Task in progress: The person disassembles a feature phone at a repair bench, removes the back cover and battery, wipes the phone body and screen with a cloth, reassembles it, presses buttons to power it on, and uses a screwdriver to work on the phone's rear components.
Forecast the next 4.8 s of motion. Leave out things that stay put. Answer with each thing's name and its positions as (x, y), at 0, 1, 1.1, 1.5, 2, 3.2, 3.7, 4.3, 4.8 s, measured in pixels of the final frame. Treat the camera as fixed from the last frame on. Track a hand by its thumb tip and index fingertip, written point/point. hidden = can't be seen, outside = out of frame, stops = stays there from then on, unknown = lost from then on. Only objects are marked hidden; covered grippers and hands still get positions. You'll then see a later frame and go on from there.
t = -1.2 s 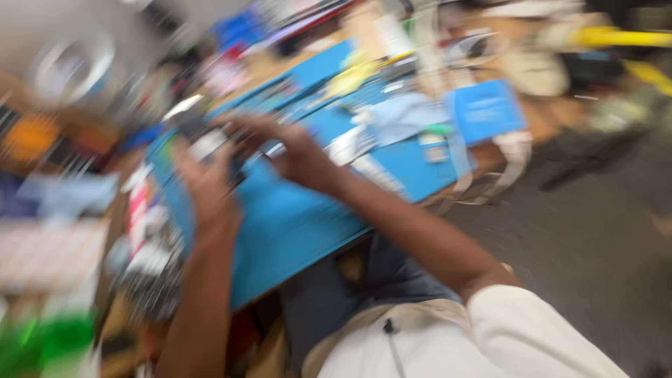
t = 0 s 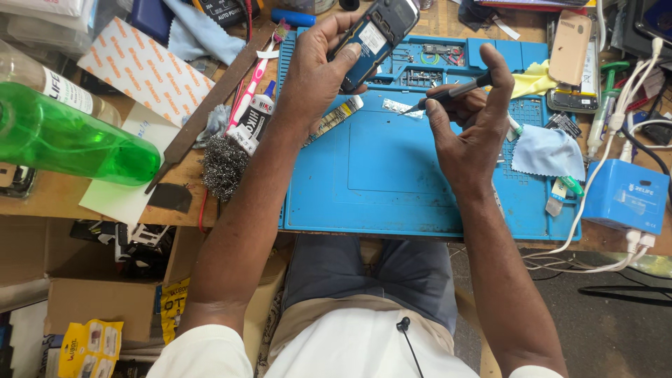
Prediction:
black feature phone: (374, 40) (402, 108) (404, 115) (403, 120) stops
black and silver precision screwdriver: (449, 94) (465, 95) (465, 95) (460, 95) (459, 94) (456, 96) (456, 95) (456, 98) (461, 96)
left hand: (362, 38)/(373, 7) (392, 99)/(408, 86) (394, 106)/(412, 97) (392, 110)/(412, 104) (393, 110)/(411, 105) (396, 91)/(412, 104) (395, 95)/(412, 104) (394, 101)/(407, 108) (385, 99)/(407, 106)
right hand: (429, 103)/(484, 58) (455, 102)/(546, 74) (452, 103)/(541, 72) (443, 103)/(524, 66) (442, 103)/(520, 64) (438, 104)/(513, 66) (439, 102)/(512, 64) (438, 106)/(513, 69) (443, 102)/(524, 66)

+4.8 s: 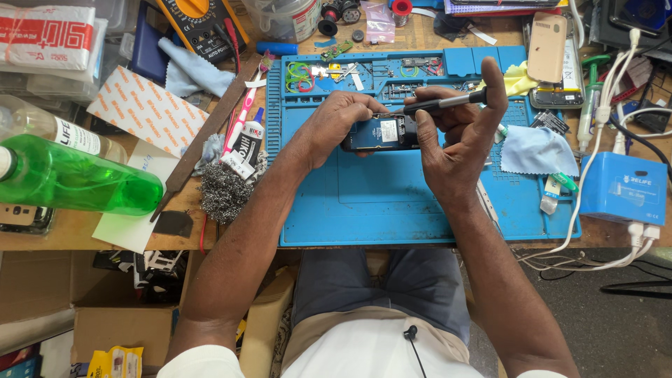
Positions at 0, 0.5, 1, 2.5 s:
right hand: (422, 111)/(491, 70) (425, 111)/(495, 69) (427, 110)/(493, 70) (429, 115)/(485, 86)

